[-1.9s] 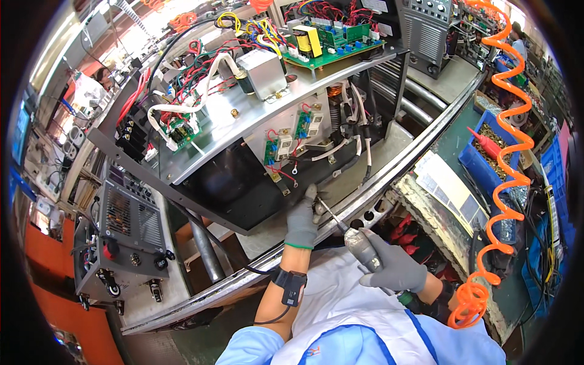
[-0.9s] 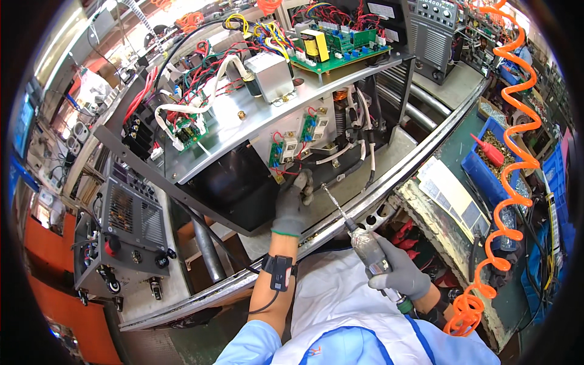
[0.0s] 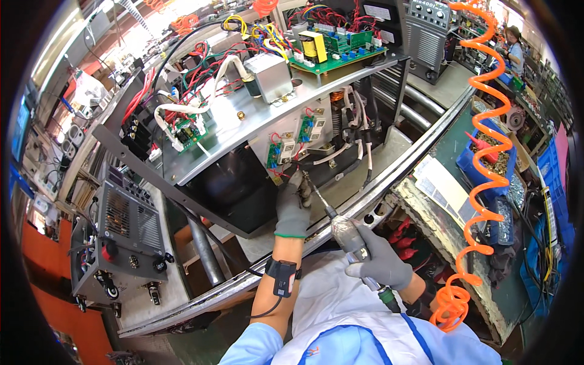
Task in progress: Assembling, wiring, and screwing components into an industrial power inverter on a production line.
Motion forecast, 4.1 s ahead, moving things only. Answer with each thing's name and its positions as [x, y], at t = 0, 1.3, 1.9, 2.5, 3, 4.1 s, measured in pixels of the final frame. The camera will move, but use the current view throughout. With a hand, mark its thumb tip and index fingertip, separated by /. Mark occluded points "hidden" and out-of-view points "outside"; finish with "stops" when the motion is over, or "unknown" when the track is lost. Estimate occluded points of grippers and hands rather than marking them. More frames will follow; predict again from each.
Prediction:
pneumatic screwdriver: [354, 245] [339, 241] [339, 238] [347, 235] [355, 228] [345, 215]
orange coiled air hose: [484, 193] [465, 200] [477, 185] [487, 175] [491, 169] [489, 169]
white cable with black sleeve and lug: [352, 166] [346, 165] [329, 154] stops
left hand: [297, 172]/[301, 176] [350, 191]/[350, 183] [319, 161]/[323, 163] [318, 160]/[319, 155] [319, 159]/[316, 157] [310, 150]/[310, 151]
right hand: [348, 270]/[351, 223] [335, 269]/[336, 219] [336, 273]/[339, 219] [342, 265]/[343, 212] [370, 236]/[341, 224] [339, 236]/[332, 193]

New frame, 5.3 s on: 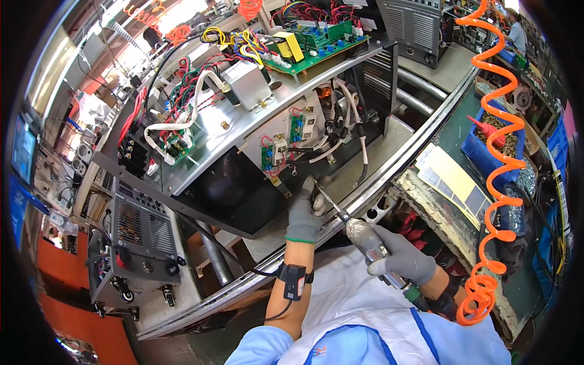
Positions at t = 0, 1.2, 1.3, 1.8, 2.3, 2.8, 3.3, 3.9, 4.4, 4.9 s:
pneumatic screwdriver: [371, 245] [391, 236] [393, 236] [393, 235] [395, 239] stops
orange coiled air hose: [502, 178] [491, 105] [488, 100] [498, 132] [500, 143] [503, 146] [504, 143] [510, 146] [514, 138] [509, 145]
left hand: [309, 179]/[315, 177] [300, 153]/[299, 152] [301, 153]/[303, 153] [307, 147]/[310, 154] [299, 149]/[300, 151] [297, 143]/[299, 150] [300, 147]/[302, 154] [287, 138]/[300, 138] [297, 164]/[292, 169] [300, 158]/[311, 164]
right hand: [372, 271]/[365, 229] [392, 262]/[384, 215] [395, 261]/[384, 216] [397, 261]/[385, 218] [399, 264]/[387, 223] [399, 262]/[388, 223] [398, 266]/[387, 225] stops

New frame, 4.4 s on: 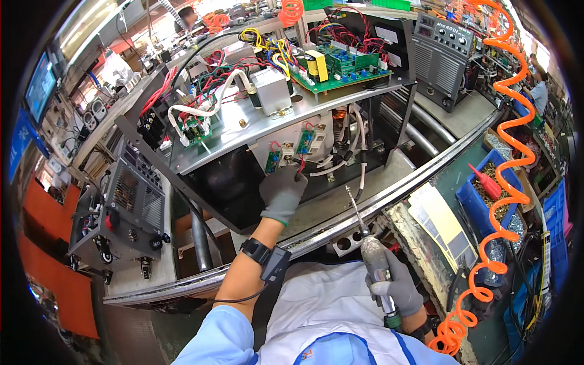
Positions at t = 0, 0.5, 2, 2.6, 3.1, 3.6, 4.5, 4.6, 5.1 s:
pneumatic screwdriver: [378, 265] [375, 266] [358, 253] [347, 245] [342, 241] [343, 240] [350, 228] [348, 224] [342, 222]
orange coiled air hose: [506, 192] [499, 197] [490, 196] [482, 196] [476, 207] [479, 199] [481, 182] [481, 180] [485, 179]
white cable with black sleeve and lug: [363, 171] [363, 171] [363, 171] [363, 171] [362, 173] [358, 169] [352, 162] stops
left hand: [299, 174]/[293, 178] [303, 169]/[312, 177] [315, 166]/[314, 172] [304, 171]/[305, 178] [356, 207]/[352, 189] [336, 169]/[340, 180] [328, 165]/[329, 160] [328, 165]/[329, 160] [333, 164]/[333, 158]
right hand: [373, 290]/[373, 248] [371, 292]/[370, 250] [350, 277]/[354, 234] [337, 267]/[347, 222] [332, 269]/[343, 221] [330, 269]/[341, 220] [345, 245]/[342, 215] [343, 242]/[342, 211] [336, 237]/[337, 212]

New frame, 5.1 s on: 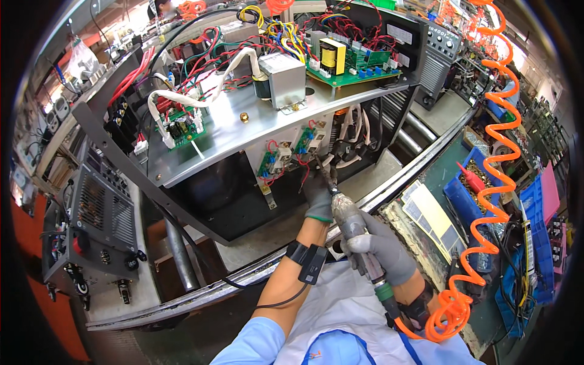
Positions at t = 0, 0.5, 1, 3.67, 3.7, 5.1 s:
pneumatic screwdriver: [353, 227] [351, 227] [343, 228] [374, 271] [375, 271] [382, 272]
orange coiled air hose: [493, 182] [494, 191] [494, 177] [502, 192] [503, 193] [503, 198]
left hand: [323, 163]/[322, 157] [326, 162]/[329, 158] [334, 170]/[332, 170] [315, 198]/[321, 206] [316, 198]/[322, 206] [290, 183]/[299, 189]
right hand: [353, 245]/[343, 216] [346, 248]/[346, 209] [336, 251]/[336, 217] [375, 298]/[365, 252] [375, 298]/[365, 252] [382, 297]/[372, 254]

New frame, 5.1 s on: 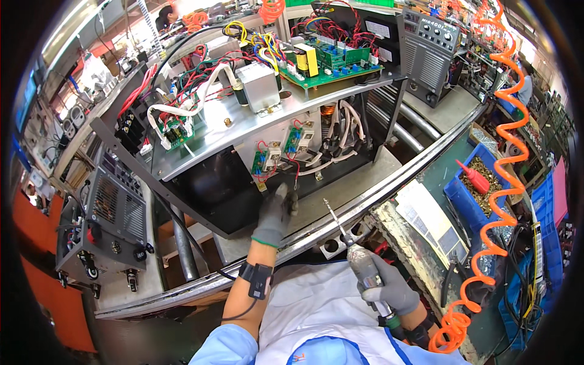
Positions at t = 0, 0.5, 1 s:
pneumatic screwdriver: [367, 272] [364, 261] [352, 249]
orange coiled air hose: [502, 196] [490, 195] [481, 183]
left hand: [283, 183]/[292, 188] [309, 166]/[311, 164] [308, 165]/[310, 160]
right hand: [364, 298]/[359, 254] [358, 289]/[357, 239] [343, 272]/[348, 229]

